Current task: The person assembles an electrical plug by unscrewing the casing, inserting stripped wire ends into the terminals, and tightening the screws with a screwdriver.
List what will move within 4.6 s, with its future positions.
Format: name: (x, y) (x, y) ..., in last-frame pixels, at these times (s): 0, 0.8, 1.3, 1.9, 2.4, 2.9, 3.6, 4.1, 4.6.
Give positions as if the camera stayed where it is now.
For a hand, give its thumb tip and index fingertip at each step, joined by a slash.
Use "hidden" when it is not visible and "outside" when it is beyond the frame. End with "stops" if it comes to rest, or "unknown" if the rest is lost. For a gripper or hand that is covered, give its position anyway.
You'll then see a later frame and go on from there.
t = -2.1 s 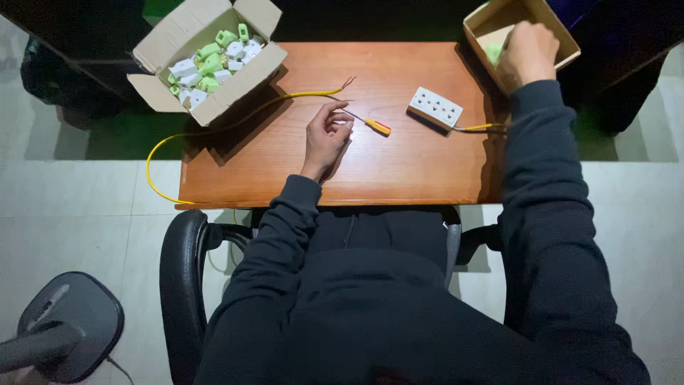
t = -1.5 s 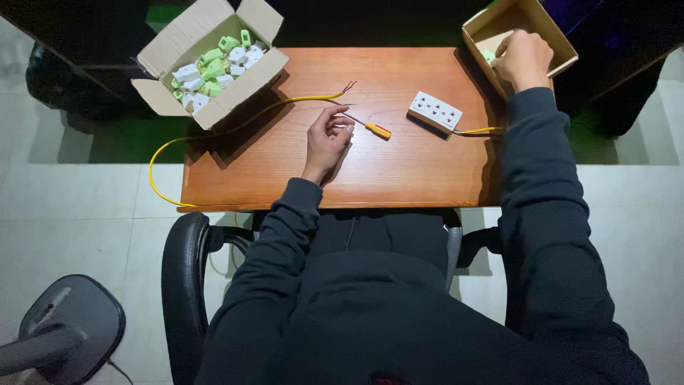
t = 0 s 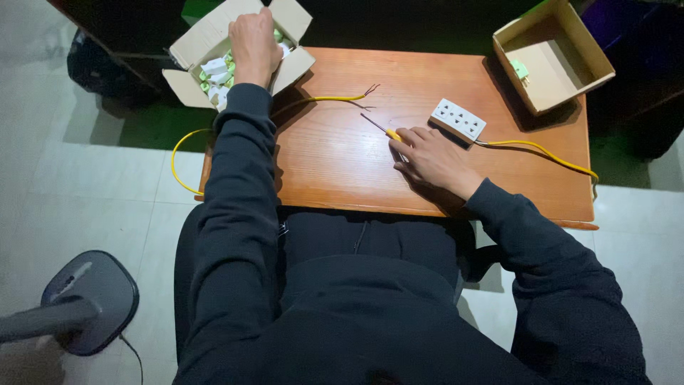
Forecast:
yellow-handled screwdriver: (387, 132) (388, 132) (393, 133) (393, 136) (401, 140) (393, 136) (395, 131) stops
green plug body: hidden (356, 103) (355, 110) (355, 110) (359, 110) (365, 112) (372, 118) stops
left hand: (265, 37)/(264, 24) (361, 111)/(359, 106) (365, 118)/(359, 114) (360, 115)/(364, 107) (357, 113)/(364, 112) (368, 119)/(366, 114) (376, 127)/(373, 122) stops
right hand: (394, 165)/(392, 144) (394, 163)/(392, 142) (404, 154)/(395, 145) (408, 154)/(394, 144) (410, 140)/(403, 134) (401, 142)/(394, 139) (398, 135)/(401, 135) (398, 135)/(401, 133) (394, 135)/(400, 125)

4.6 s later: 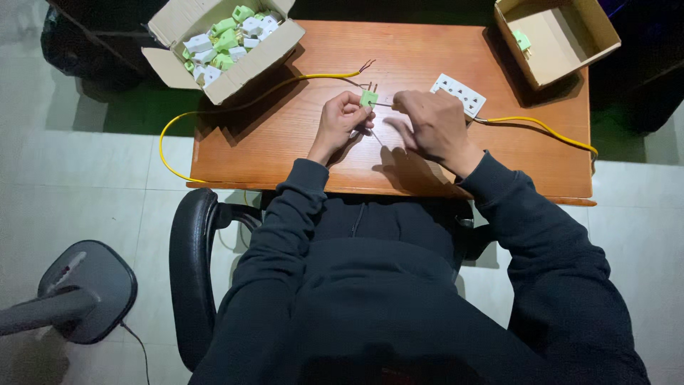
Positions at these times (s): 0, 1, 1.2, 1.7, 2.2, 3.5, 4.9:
left hand: (372, 108)/(369, 105) (372, 108)/(370, 106) (374, 109)/(371, 106) (371, 107)/(371, 104) (372, 107)/(369, 98) (362, 103)/(353, 92) (370, 109)/(368, 100)
right hand: (390, 115)/(395, 104) (394, 106)/(393, 100) (393, 115)/(392, 113) (391, 117)/(393, 116) (402, 108)/(398, 99) (395, 112)/(394, 114) (389, 119)/(396, 108)

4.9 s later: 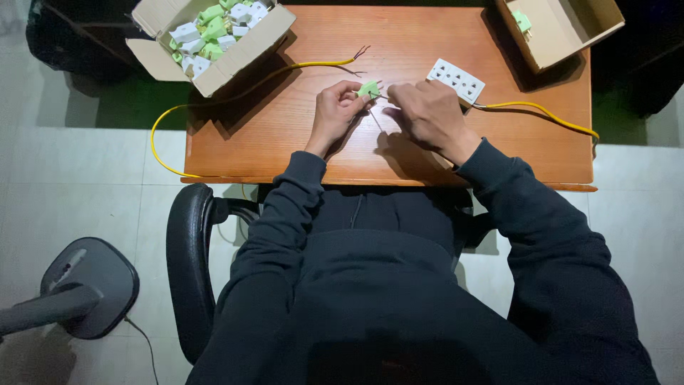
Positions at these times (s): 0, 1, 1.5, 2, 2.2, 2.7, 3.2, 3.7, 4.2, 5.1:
right hand: (385, 108)/(393, 96) (394, 109)/(397, 102) (388, 100)/(393, 95) (388, 106)/(386, 82) (392, 97)/(384, 81) (389, 103)/(390, 83) (394, 95)/(391, 70) (393, 98)/(386, 86) (396, 94)/(390, 83) (391, 95)/(382, 79)

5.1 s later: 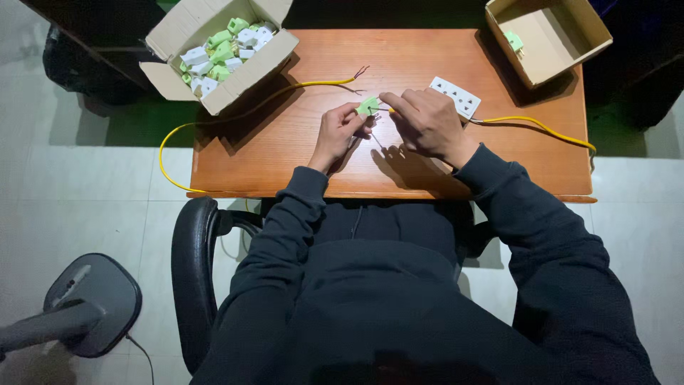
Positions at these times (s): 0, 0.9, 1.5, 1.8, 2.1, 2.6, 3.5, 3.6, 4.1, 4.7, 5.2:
yellow-handled screwdriver: (390, 110) (390, 110) (392, 109) (390, 112) (389, 113) (392, 113) (391, 113) (395, 111) (389, 112) (376, 101) (377, 97)
right hand: (391, 111)/(382, 97) (387, 120)/(383, 99) (395, 111)/(388, 93) (386, 121)/(383, 101) (386, 123)/(386, 107) (395, 114)/(388, 101) (395, 116)/(387, 104) (398, 114)/(392, 104) (398, 130)/(395, 120) (372, 119)/(373, 108) (378, 116)/(375, 107)

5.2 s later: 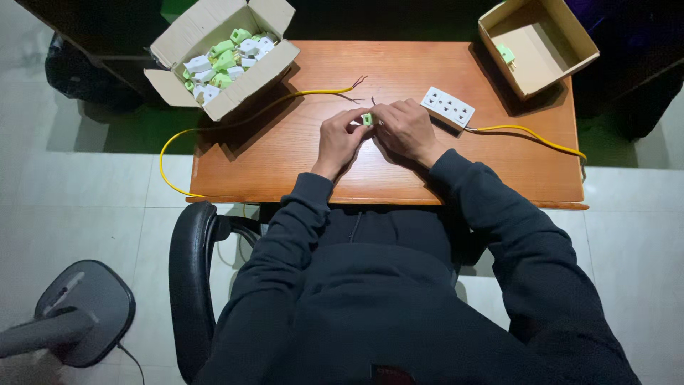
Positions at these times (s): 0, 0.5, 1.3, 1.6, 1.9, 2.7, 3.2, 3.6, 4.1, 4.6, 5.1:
yellow-handled screwdriver: (375, 105) (379, 102) (378, 103) (381, 112) (385, 122) (383, 121) (383, 120) (376, 116) (380, 120) (383, 121) (390, 125)
green plug body: (367, 119) (366, 123) (354, 109) (353, 108) (353, 109) (356, 113) (357, 112) (367, 124) (366, 132) hidden hidden
green plug cover half: hidden hidden (363, 126) (368, 126) (367, 134) (367, 134) (367, 134) (367, 134) (358, 141) stops
left hand: (370, 127)/(369, 108) (364, 128)/(367, 116) (352, 118)/(348, 104) (353, 116)/(346, 105) (353, 115)/(346, 104) (354, 119)/(354, 102) (349, 116)/(351, 98) (358, 122)/(365, 115) (377, 138)/(372, 125) (359, 127)/(365, 116) (372, 138)/(371, 133)
right hand: (376, 123)/(373, 114) (373, 119)/(371, 114) (371, 127)/(368, 118) (378, 136)/(375, 115) (383, 140)/(387, 125) (377, 122)/(379, 119) (384, 124)/(383, 106) (381, 109)/(381, 117) (391, 118)/(397, 125) (378, 121)/(376, 125) (398, 139)/(403, 123)

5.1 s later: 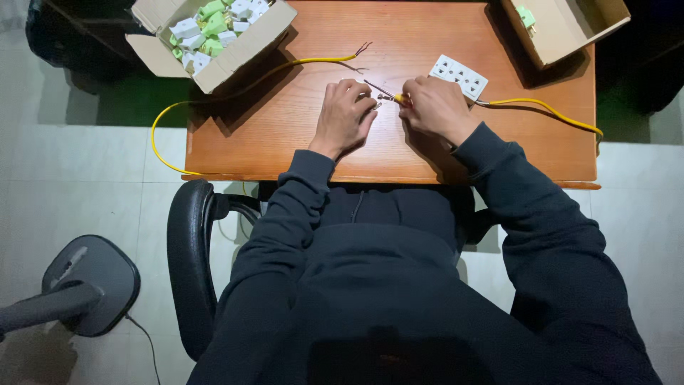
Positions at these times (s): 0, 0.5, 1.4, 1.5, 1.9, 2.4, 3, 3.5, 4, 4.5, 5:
yellow-handled screwdriver: (394, 97) (402, 72) (393, 83) (392, 84) (395, 85) (399, 84) (400, 87) (401, 82) stops
small metal terminal pin: (376, 106) (363, 81) (359, 86) (361, 87) (360, 89) (364, 92) (368, 97) (367, 95) (369, 94) (366, 93) (363, 88)
left hand: (375, 112)/(374, 107) (366, 88)/(365, 83) (365, 89)/(361, 82) (366, 89)/(362, 84) (364, 87)/(361, 84) (368, 92)/(365, 90) (373, 98)/(369, 96) (369, 98)/(370, 95) (368, 98)/(371, 96) (368, 98)/(369, 91) (367, 94)/(366, 80)
right hand: (402, 113)/(408, 96) (414, 78)/(416, 71) (405, 85)/(400, 79) (403, 86)/(398, 81) (407, 83)/(402, 79) (410, 76)/(410, 81) (407, 75)/(400, 67) (406, 82)/(404, 58) (415, 76)/(404, 56) (407, 74)/(402, 71) (414, 63)/(406, 77)

